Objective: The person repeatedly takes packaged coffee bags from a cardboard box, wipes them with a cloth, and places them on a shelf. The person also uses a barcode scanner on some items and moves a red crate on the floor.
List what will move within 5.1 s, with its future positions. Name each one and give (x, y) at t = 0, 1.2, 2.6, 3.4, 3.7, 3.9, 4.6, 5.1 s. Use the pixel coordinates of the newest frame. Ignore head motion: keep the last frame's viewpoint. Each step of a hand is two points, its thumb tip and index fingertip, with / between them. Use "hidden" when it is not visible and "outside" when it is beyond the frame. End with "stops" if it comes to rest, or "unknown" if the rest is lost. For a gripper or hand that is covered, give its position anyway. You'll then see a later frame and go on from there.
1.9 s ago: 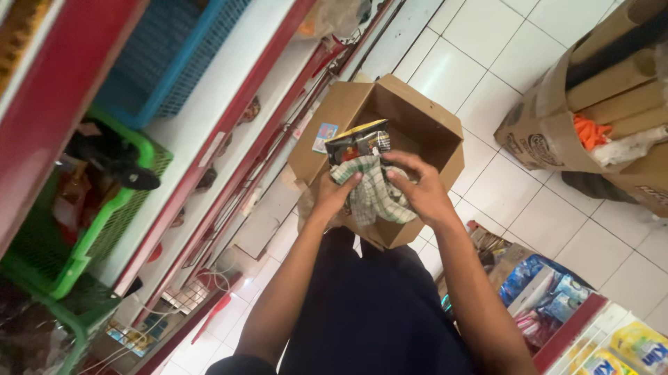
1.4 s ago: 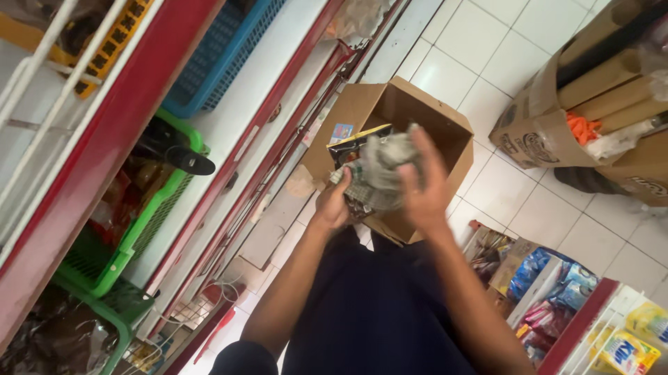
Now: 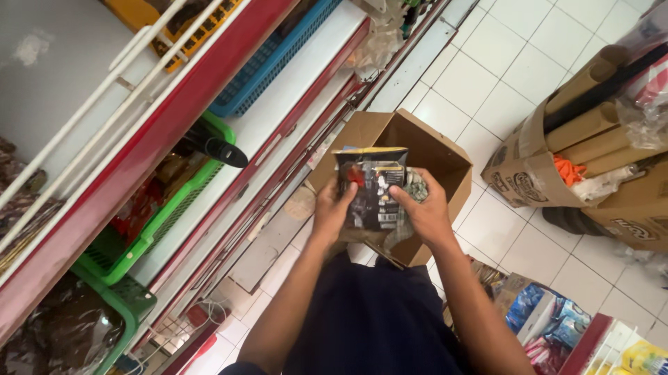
black Mayor coffee bag: (372, 190) (338, 169) (355, 182) (309, 181) (297, 189) (301, 208) (368, 196) (325, 232)
green checkered cloth: (411, 198) (384, 188) (377, 196) (370, 200) (346, 179) (343, 188) (335, 217) (335, 217)
left hand: (356, 185)/(354, 173) (317, 182)/(336, 168) (360, 188)/(373, 175) (310, 174)/(330, 168) (295, 184)/(309, 175) (296, 198)/(312, 187) (347, 187)/(342, 178) (288, 255)/(303, 256)
right hand: (391, 189)/(398, 174) (375, 225)/(358, 198) (359, 232)/(360, 191) (405, 190)/(411, 191) (371, 172)/(376, 162) (363, 198)/(354, 184) (387, 199)/(386, 198) (361, 246)/(354, 233)

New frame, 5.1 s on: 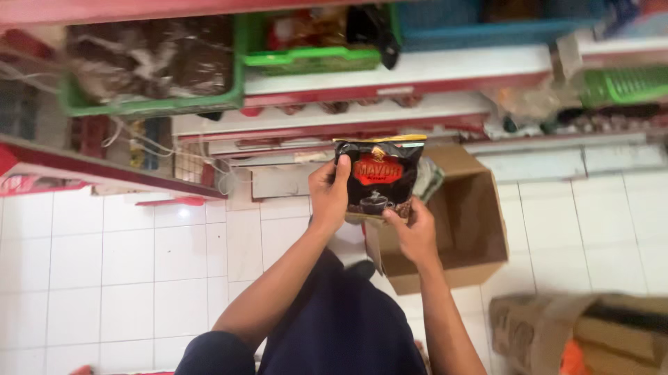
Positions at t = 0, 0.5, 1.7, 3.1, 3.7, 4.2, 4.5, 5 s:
black Mayor coffee bag: (377, 177) (340, 29) outside outside outside hidden hidden hidden
green checkered cloth: (426, 182) (426, 182) (426, 182) (426, 182) (426, 182) (426, 182) (426, 162) (433, 174)
black barcode scanner: (378, 33) (378, 33) (378, 33) (378, 33) (394, 64) (418, 212) (432, 229) (447, 223)
left hand: (347, 159)/(351, 173) (281, 113)/(272, 95) outside (349, 95)/(355, 66) (369, 113)/(374, 88) (406, 230)/(412, 209) (411, 204)/(419, 191) (407, 176)/(424, 165)
right hand: (388, 212)/(391, 200) (337, 107)/(350, 70) outside (396, 82)/(391, 86) (410, 113)/(389, 107) (393, 231)/(402, 223) (410, 237)/(417, 236) (425, 233)/(431, 232)

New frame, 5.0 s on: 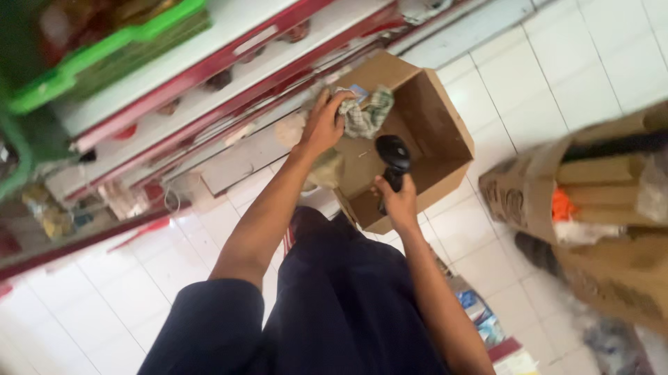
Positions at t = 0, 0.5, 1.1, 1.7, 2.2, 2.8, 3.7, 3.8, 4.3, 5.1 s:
green checkered cloth: (355, 117) (324, 140) (383, 149) (430, 146) (411, 152) (300, 231) (189, 263) (187, 264) (196, 262) (360, 158)
black barcode scanner: (394, 161) (366, 163) (434, 179) (478, 136) (437, 142) (332, 200) (230, 224) (228, 226) (249, 218) (397, 158)
open plain cardboard box: (397, 141) (397, 141) (397, 141) (390, 145) (356, 160) (275, 237) (185, 258) (178, 258) stops
left hand: (336, 121)/(348, 101) (321, 183)/(318, 158) (377, 187)/(375, 156) (455, 181)/(443, 163) (440, 177)/(425, 162) (324, 261)/(305, 253) (199, 282)/(183, 281) (197, 283)/(184, 281) (208, 281)/(190, 280) (369, 177)/(358, 165)
right hand: (378, 178)/(384, 172) (354, 181)/(357, 171) (419, 187)/(422, 181) (478, 154)/(493, 141) (446, 163)/(452, 142) (323, 235)/(325, 220) (208, 265)/(210, 253) (207, 263)/(208, 253) (224, 251)/(225, 245) (394, 165)/(399, 162)

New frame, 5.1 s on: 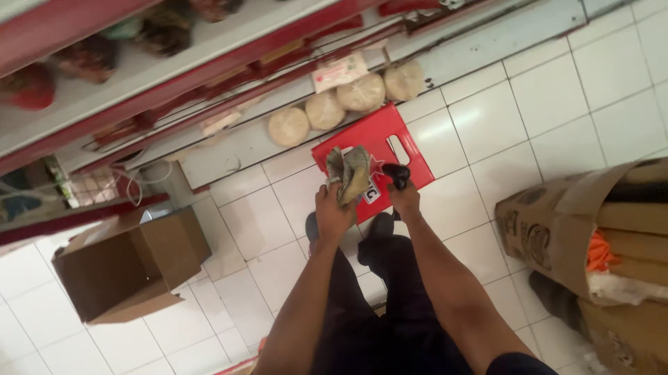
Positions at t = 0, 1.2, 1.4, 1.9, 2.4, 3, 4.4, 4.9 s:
green checkered cloth: (349, 173) (369, 153) (364, 157) (357, 161) (386, 173) (476, 141) outside outside
black barcode scanner: (397, 175) (372, 188) stops
red Bintang crate: (374, 161) (374, 161) (370, 172) (366, 173) (387, 175) (466, 152) (643, 77) outside
left hand: (354, 200)/(342, 183) (365, 154)/(364, 153) (360, 150)/(360, 143) (359, 144)/(359, 139) (382, 159)/(385, 148) (462, 148)/(469, 126) outside outside
right hand: (390, 186)/(397, 183) (392, 172)/(391, 168) (392, 176)/(396, 184) (394, 179)/(399, 191) (435, 176)/(438, 197) (493, 185)/(498, 197) outside outside

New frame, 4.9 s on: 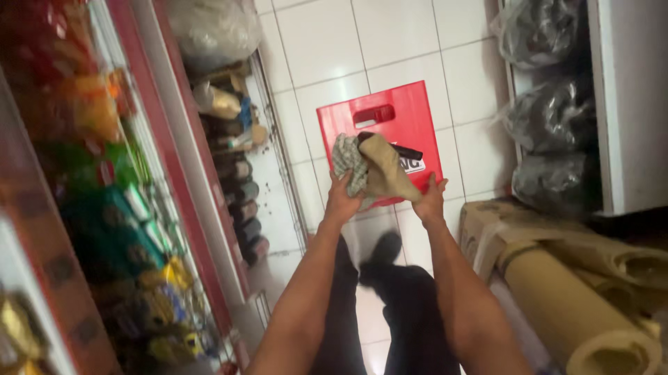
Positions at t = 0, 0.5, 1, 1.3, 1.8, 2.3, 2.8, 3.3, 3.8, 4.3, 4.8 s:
green checkered cloth: (371, 167) (398, 93) (428, 55) outside outside outside (348, 108) stops
black barcode scanner: (399, 150) (399, 150) (393, 112) (419, 82) outside outside (364, 30) stops
red Bintang crate: (380, 144) (400, 77) (393, 72) stops
blue spray bottle: hidden hidden hidden hidden hidden outside (494, 1) stops
left hand: (362, 192)/(348, 168) (385, 98)/(369, 87) (455, 55)/(430, 46) outside outside outside outside outside outside outside outside
right hand: (406, 189)/(436, 168) (452, 90)/(465, 81) (423, 67)/(426, 62) (446, 16)/(441, 31) outside outside outside outside outside outside outside

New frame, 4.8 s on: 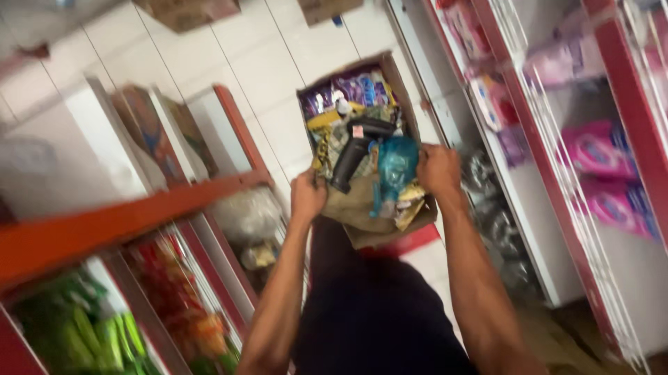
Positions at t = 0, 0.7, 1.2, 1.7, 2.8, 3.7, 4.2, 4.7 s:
green checkered cloth: (355, 193) (355, 193) (355, 193) (355, 193) (355, 193) (355, 193) (355, 193) (442, 232)
cardboard box of sachets: (365, 151) (391, 228) (392, 229) (395, 235) (413, 195) (418, 197) (447, 192) (453, 201)
blue spray bottle: (395, 169) (395, 169) (395, 169) (395, 169) (395, 169) (395, 169) (395, 169) (483, 213)
left hand: (319, 176)/(320, 170) (354, 278)/(354, 272) (355, 275)/(353, 265) (360, 280)/(355, 267) (377, 220)/(371, 200) (398, 240)/(374, 220) (414, 231)/(396, 205) (442, 244)/(437, 236)
right hand: (420, 151)/(418, 148) (446, 246)/(444, 241) (446, 263)/(452, 244) (426, 319)/(441, 305) (434, 270)/(452, 253) (484, 228)/(474, 215) (509, 232)/(502, 218) (453, 253)/(462, 230)

